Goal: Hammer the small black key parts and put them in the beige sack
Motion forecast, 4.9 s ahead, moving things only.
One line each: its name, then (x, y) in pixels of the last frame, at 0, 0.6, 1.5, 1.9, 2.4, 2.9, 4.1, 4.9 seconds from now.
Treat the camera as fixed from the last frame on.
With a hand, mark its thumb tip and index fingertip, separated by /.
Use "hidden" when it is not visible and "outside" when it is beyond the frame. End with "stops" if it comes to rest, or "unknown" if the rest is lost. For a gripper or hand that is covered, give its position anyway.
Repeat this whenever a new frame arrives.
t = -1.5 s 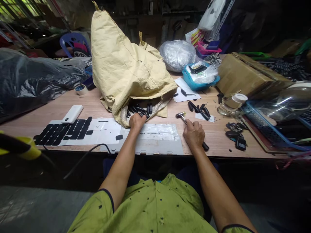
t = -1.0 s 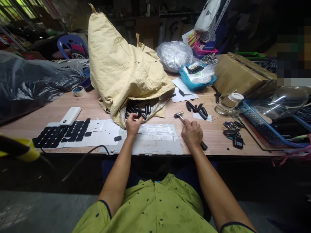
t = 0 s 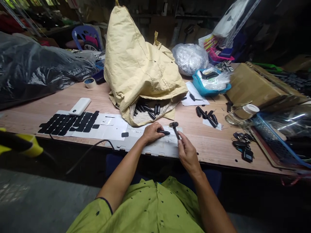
small hammer with black handle: (179, 138) (176, 140) (193, 133) (193, 133) (192, 133) (192, 134) (191, 134) (174, 140)
small black key part: (163, 132) (164, 132) (152, 121) (150, 120) (164, 152) hidden hidden hidden
left hand: (163, 134)/(163, 132) (164, 134)/(163, 133) (152, 115)/(155, 121) (148, 114)/(154, 120) (165, 155)/(162, 149) unknown
right hand: (179, 140)/(176, 130) (175, 143)/(171, 133) (191, 132)/(189, 127) (191, 131)/(190, 127) (190, 131)/(189, 127) (190, 131)/(188, 127) (189, 131)/(187, 126) (175, 143)/(170, 134)

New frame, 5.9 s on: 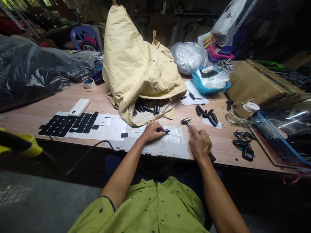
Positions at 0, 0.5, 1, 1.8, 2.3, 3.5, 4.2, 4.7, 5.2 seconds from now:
small hammer with black handle: (194, 135) (195, 135) (193, 134) (194, 135) (193, 134) (174, 140) (193, 131) stops
small black key part: (163, 131) (172, 190) hidden hidden hidden hidden hidden hidden hidden
small black key part: hidden hidden hidden (153, 109) (164, 131) (163, 131) (165, 127) (168, 175) hidden
left hand: (164, 133)/(163, 132) (172, 195)/(174, 189) unknown
right hand: (193, 132)/(190, 126) (191, 133)/(190, 127) (192, 132)/(190, 127) (191, 133)/(189, 127) (191, 133)/(189, 126) (175, 142)/(170, 133) (190, 129)/(187, 124) stops

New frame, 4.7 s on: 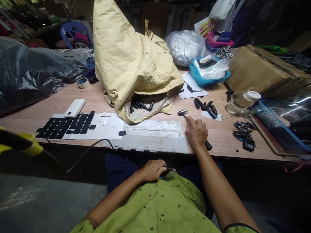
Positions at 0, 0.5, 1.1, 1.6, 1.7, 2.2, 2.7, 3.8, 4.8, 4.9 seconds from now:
small hammer with black handle: (192, 126) (192, 125) (191, 125) (194, 125) (194, 125) (192, 128) (174, 136) (203, 125) stops
small black key part: (151, 106) (151, 106) (153, 106) (166, 128) (165, 128) (166, 128) (163, 127) (168, 126) hidden hidden
left hand: (165, 169)/(166, 170) (172, 170)/(172, 167) (153, 109)/(153, 107) (166, 131)/(165, 128) (166, 132)/(165, 127) (165, 131)/(166, 127) (164, 130)/(164, 128) (169, 128)/(168, 126) (161, 163)/(164, 159) (164, 165)/(166, 159)
right hand: (189, 123)/(188, 118) (189, 123)/(187, 118) (188, 123)/(187, 118) (190, 124)/(188, 118) (190, 123)/(189, 118) (190, 130)/(188, 123) (175, 139)/(169, 131) (197, 118)/(196, 115) stops

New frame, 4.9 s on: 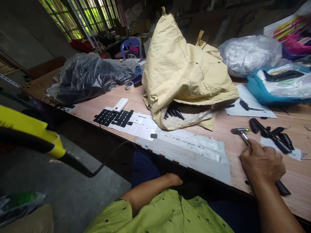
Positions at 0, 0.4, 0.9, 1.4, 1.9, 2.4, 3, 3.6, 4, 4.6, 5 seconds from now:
small hammer with black handle: (254, 152) (252, 152) (249, 150) (248, 148) (212, 155) (213, 154) (238, 148) (240, 149) (240, 147) (237, 148) (237, 147)
small black key part: hidden hidden (175, 111) (194, 140) (194, 140) (196, 140) (195, 140) (199, 201) hidden hidden hidden
small black key part: hidden hidden hidden hidden hidden hidden hidden hidden hidden (171, 106) (179, 116)
left hand: (185, 182)/(188, 176) (207, 146)/(207, 144) (176, 115)/(173, 116) (194, 142)/(194, 139) (194, 142)/(196, 139) (196, 142)/(198, 141) (195, 142)/(196, 140) (196, 203)/(200, 200) (179, 183)/(183, 176) (173, 108)/(171, 109) (181, 118)/(180, 117)
right hand: (245, 143)/(244, 140) (246, 145)/(244, 140) (243, 145)/(242, 139) (243, 144)/(241, 138) (213, 155)/(207, 144) (213, 157)/(206, 145) (234, 146)/(230, 138) (236, 144)/(233, 137) (235, 144)/(232, 137) (233, 144)/(230, 137) (232, 144)/(230, 136)

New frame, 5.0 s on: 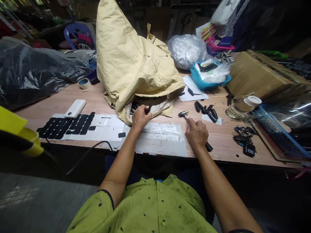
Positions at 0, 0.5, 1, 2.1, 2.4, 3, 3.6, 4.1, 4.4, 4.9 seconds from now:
small hammer with black handle: (192, 127) (193, 127) (176, 136) (192, 126) stops
small black key part: (147, 111) (163, 129) (163, 128) (165, 129) (166, 128) hidden hidden hidden hidden hidden
small black key part: hidden hidden hidden hidden hidden hidden hidden hidden (139, 105) (162, 128)
left hand: (149, 113)/(149, 111) (162, 132)/(163, 128) (165, 132)/(164, 129) (165, 131)/(164, 129) (164, 128)/(163, 129) (160, 165)/(161, 161) (172, 169)/(172, 167) (141, 107)/(138, 108) (141, 107)/(140, 108) (161, 130)/(163, 128)
right hand: (189, 126)/(187, 120) (189, 125)/(187, 119) (177, 137)/(171, 130) (190, 125)/(187, 119) stops

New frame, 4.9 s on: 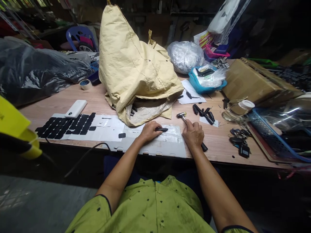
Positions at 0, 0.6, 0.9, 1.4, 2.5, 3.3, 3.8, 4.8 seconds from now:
small hammer with black handle: (190, 127) (177, 137) (171, 138) (176, 138) (189, 130) stops
left hand: (160, 132)/(161, 130) (161, 132)/(161, 130) (162, 132)/(161, 131) (162, 132)/(162, 130) (158, 122)/(155, 131) (158, 171)/(155, 171) (165, 151)/(163, 153) (134, 109)/(134, 105)
right hand: (187, 126)/(185, 121) (177, 138)/(173, 130) (172, 140)/(166, 132) (177, 139)/(172, 131) (186, 128)/(184, 123) (186, 128)/(184, 123) (186, 128)/(184, 123) (184, 127)/(182, 122)

